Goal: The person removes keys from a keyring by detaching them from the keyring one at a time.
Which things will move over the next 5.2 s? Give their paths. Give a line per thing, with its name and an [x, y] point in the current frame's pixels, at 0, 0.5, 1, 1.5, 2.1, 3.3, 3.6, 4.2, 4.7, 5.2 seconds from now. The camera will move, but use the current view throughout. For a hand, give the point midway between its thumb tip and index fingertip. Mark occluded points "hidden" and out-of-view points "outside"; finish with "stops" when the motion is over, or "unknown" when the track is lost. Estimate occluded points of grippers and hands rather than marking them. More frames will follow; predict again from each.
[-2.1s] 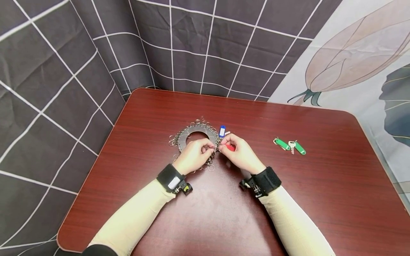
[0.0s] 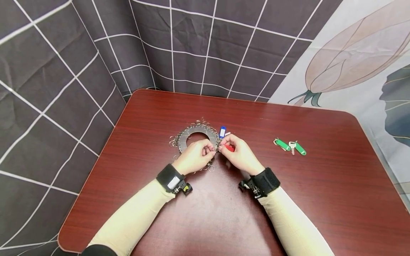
left hand: [216, 153] [216, 150] [215, 147] [217, 144] [218, 146] [217, 143] [219, 141] [220, 143] [219, 141] [221, 145]

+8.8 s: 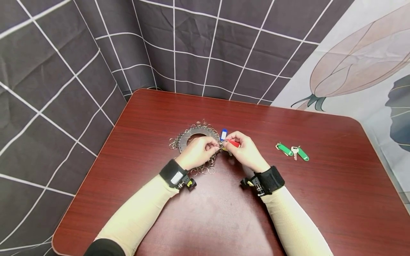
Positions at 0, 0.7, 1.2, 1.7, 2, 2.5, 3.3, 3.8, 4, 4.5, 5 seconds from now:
key with red tag: [233, 144] [231, 146] [231, 146] [231, 146] [233, 148] [235, 147] [276, 141] [284, 137] stops
left hand: [221, 149] [218, 144] [220, 146] [220, 147] [221, 150] [221, 152] [210, 149] [207, 149] [207, 149] [207, 150] [209, 147]
right hand: [228, 143] [225, 147] [226, 147] [226, 146] [228, 149] [237, 144] [279, 136] [289, 132] [286, 134] [286, 137] [276, 128]

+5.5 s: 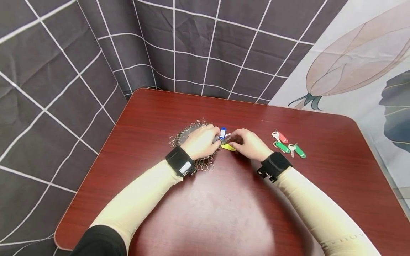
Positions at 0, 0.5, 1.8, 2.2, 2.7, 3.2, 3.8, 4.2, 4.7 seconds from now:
large metal key organizer ring with small clips: [198, 144] [198, 144] [191, 143] stops
right hand: [233, 141] [225, 146] [227, 144] [226, 141] [225, 139] [223, 144] stops

